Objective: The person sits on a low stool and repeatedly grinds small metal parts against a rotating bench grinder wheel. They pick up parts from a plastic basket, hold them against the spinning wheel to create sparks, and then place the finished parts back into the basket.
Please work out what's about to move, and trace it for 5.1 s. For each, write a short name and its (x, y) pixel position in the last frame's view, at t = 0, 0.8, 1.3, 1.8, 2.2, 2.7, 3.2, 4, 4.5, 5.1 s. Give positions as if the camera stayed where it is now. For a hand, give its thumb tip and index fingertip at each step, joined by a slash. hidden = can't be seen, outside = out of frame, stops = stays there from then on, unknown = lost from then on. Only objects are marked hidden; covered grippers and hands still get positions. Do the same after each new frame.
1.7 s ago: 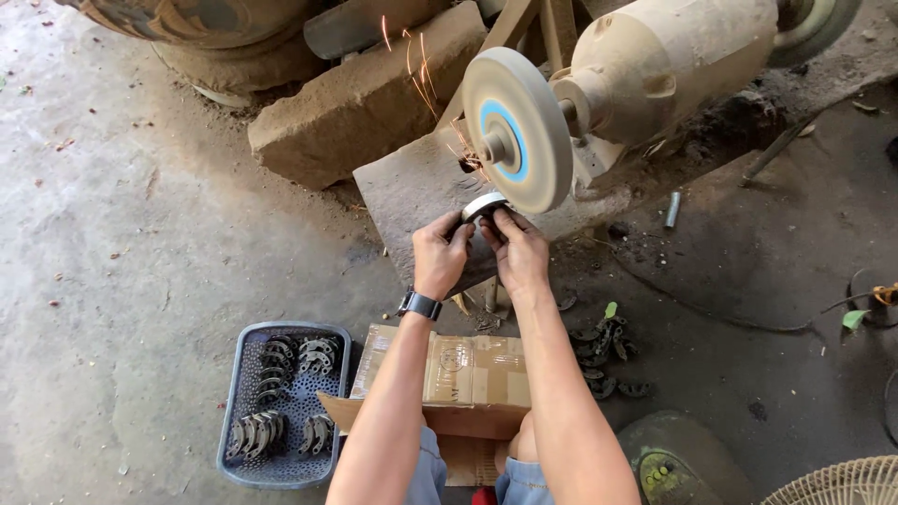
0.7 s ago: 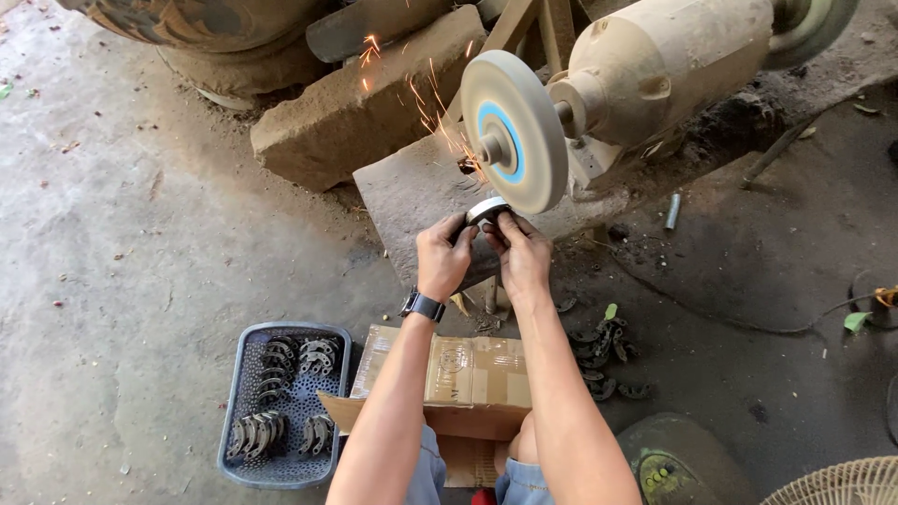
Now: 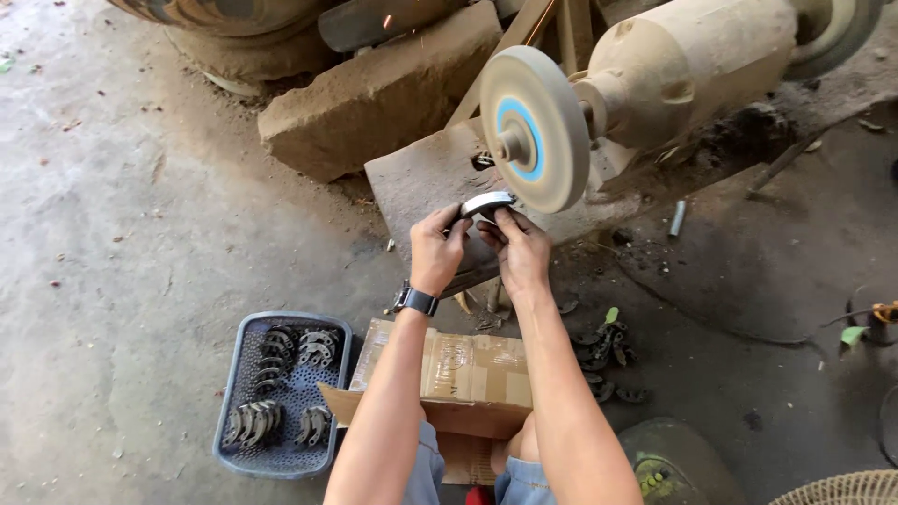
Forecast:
curved metal brake shoe: (487, 203) (486, 202) (479, 208) (508, 212) (527, 213) (509, 208) (494, 209) (501, 208) (481, 210) (357, 312)
left hand: (467, 220)/(463, 209) (473, 221)/(468, 205) (458, 225)/(457, 209) (490, 224)/(486, 209) (512, 212)/(508, 215) (498, 222)/(494, 226) (483, 232)/(480, 231) (484, 218)/(486, 197) (458, 227)/(455, 208) (363, 351)/(360, 321)
right hand: (503, 212)/(496, 207) (501, 209)/(497, 204) (496, 214)/(489, 209) (528, 220)/(522, 215) (542, 219)/(537, 218) (528, 209)/(527, 202) (511, 211)/(506, 202) (526, 214)/(517, 208) (501, 209)/(494, 203) (364, 291)/(356, 289)

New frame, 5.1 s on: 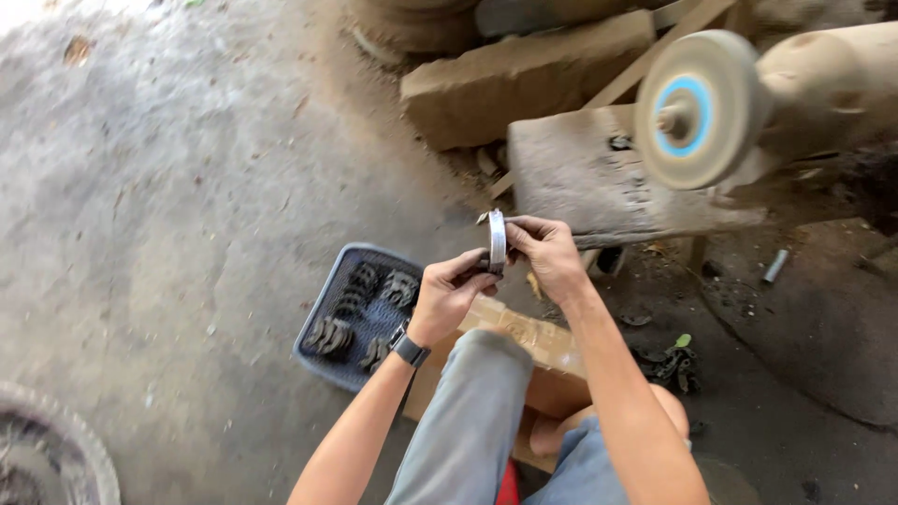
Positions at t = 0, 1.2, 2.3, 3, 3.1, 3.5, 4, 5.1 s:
curved metal brake shoe: (497, 241) (388, 286) (379, 308) stops
curved metal brake shoe: hidden hidden hidden (669, 348) (660, 347) (700, 331) (682, 252) (630, 229)
left hand: (487, 278)/(492, 252) (403, 295)/(395, 292) (749, 356)/(748, 346) (720, 340)/(725, 330) (711, 335)/(716, 323) (704, 305)/(698, 292) (660, 264)/(660, 257) (625, 227)/(621, 222)
right hand: (505, 227)/(495, 226) (435, 237)/(431, 230) (738, 352)/(734, 355) (655, 340)/(676, 351) (649, 343)/(665, 347) (702, 327)/(696, 326) (712, 258)/(703, 262) (641, 243)/(635, 235)

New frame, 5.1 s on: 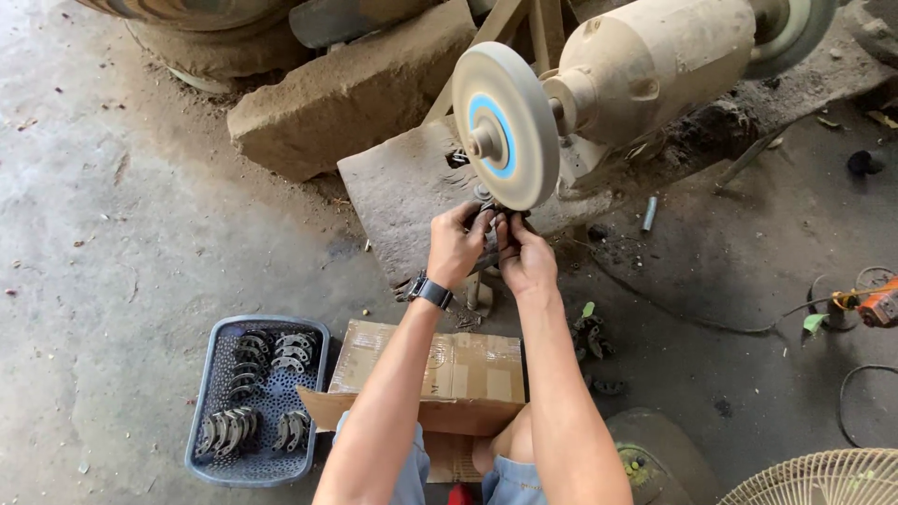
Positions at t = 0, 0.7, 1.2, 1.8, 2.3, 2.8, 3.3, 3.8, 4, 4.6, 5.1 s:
left hand: (487, 212)/(484, 207) (488, 216)/(486, 210) (492, 218)/(491, 211) (494, 218)/(494, 210) (479, 227)/(474, 216) (480, 228)/(475, 219) (484, 227)/(480, 216) (464, 226)/(461, 214) (476, 227)/(473, 215) (488, 221)/(486, 213) (491, 223)/(489, 215)
right hand: (519, 215)/(512, 209) (520, 220)/(516, 210) (523, 218)/(517, 210) (528, 213)/(523, 203) (515, 218)/(511, 211) (513, 214)/(508, 206) (517, 214)/(511, 207) (500, 218)/(494, 209) (512, 217)/(507, 211) (522, 213)/(515, 206) (525, 216)/(521, 209)

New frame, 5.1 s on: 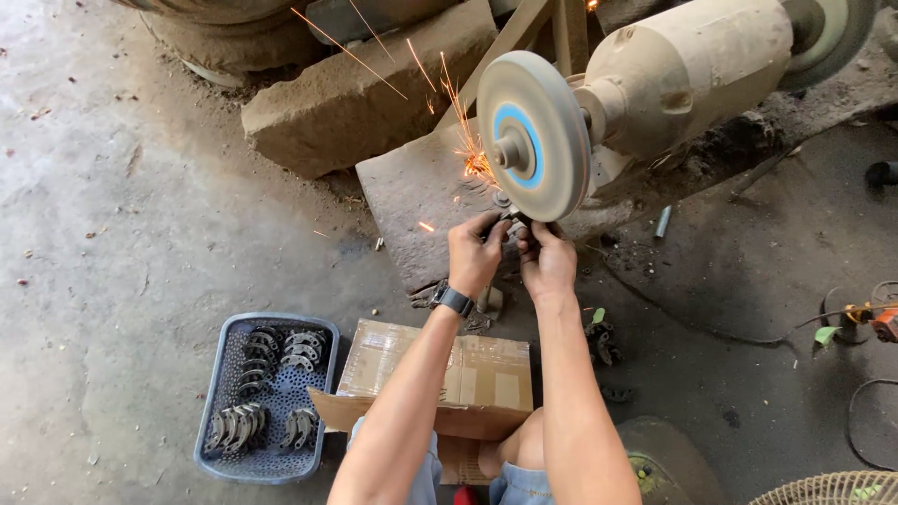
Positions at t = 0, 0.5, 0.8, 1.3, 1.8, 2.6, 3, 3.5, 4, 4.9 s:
curved metal brake shoe: (515, 215) (508, 209) (505, 221) (517, 216) (512, 213) (512, 217) (505, 212) (497, 208) (507, 209) (499, 206)
left hand: (505, 223)/(503, 215) (492, 224)/(490, 215) (497, 233)/(493, 221) (512, 226)/(507, 216) (509, 223)/(504, 212) (503, 231)/(499, 219) (493, 232)/(490, 220) (476, 228)/(475, 216) (493, 230)/(489, 221) (482, 224)/(479, 212)
right hand: (538, 216)/(534, 210) (527, 214)/(524, 204) (530, 218)/(526, 211) (543, 214)/(539, 205) (541, 214)/(535, 205) (536, 213)/(531, 204) (524, 210)/(520, 203) (512, 211)/(506, 203) (525, 213)/(519, 203) (518, 211)/(510, 204)

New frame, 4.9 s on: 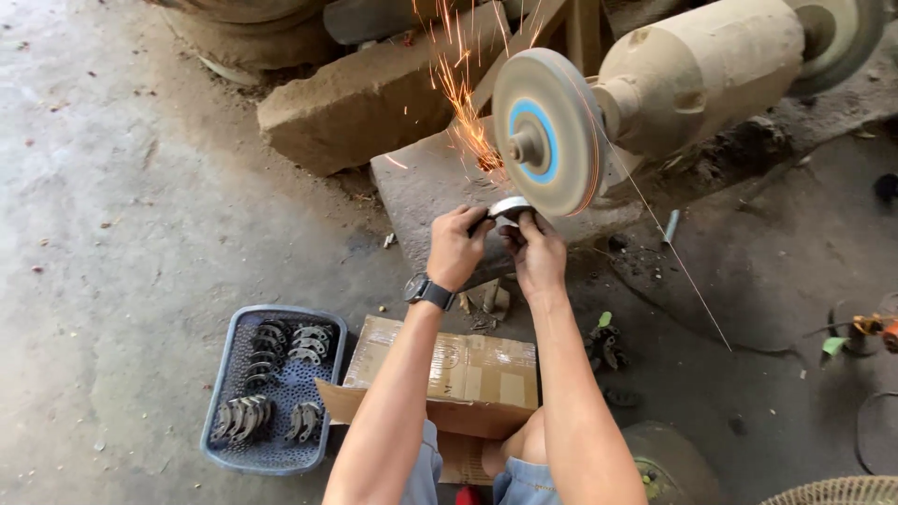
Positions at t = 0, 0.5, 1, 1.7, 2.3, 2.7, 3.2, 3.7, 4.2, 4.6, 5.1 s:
left hand: (491, 224)/(488, 212) (507, 233)/(503, 224) (498, 225)/(494, 213) (493, 229)/(490, 215) (489, 226)/(485, 214) (479, 222)/(476, 211) (487, 225)/(482, 214) (488, 226)/(483, 213) (486, 224)/(482, 211) (486, 222)/(483, 210) (488, 231)/(484, 217)
right hand: (527, 211)/(519, 205) (540, 217)/(536, 210) (529, 212)/(525, 204) (524, 211)/(518, 203) (519, 208)/(513, 201) stops

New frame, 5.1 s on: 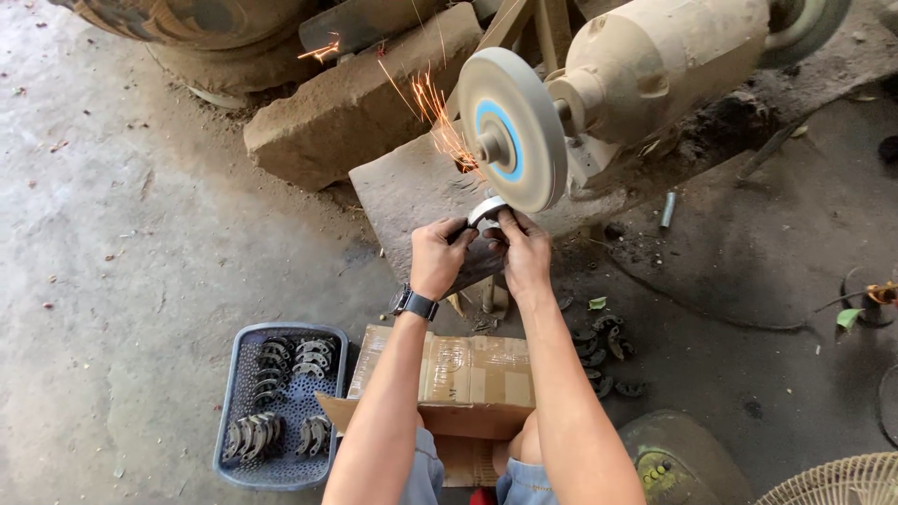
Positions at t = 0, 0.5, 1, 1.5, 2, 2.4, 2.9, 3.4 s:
curved metal brake shoe: (487, 209) (487, 205) (488, 207) (494, 216) (508, 215) (497, 210) (505, 217) (513, 214)
left hand: (473, 233)/(468, 220) (474, 228)/(469, 214) (477, 226)/(472, 214) (484, 234)/(480, 219) (502, 231)/(494, 217) (486, 233)/(482, 220) (496, 230)/(492, 220) (509, 230)/(503, 220)
right hand: (502, 212)/(496, 205) (504, 209)/(498, 203) (509, 212)/(504, 206) (519, 215)/(513, 208) (532, 211)/(528, 203) (518, 208)/(510, 203) (529, 216)/(525, 210) (537, 210)/(533, 202)

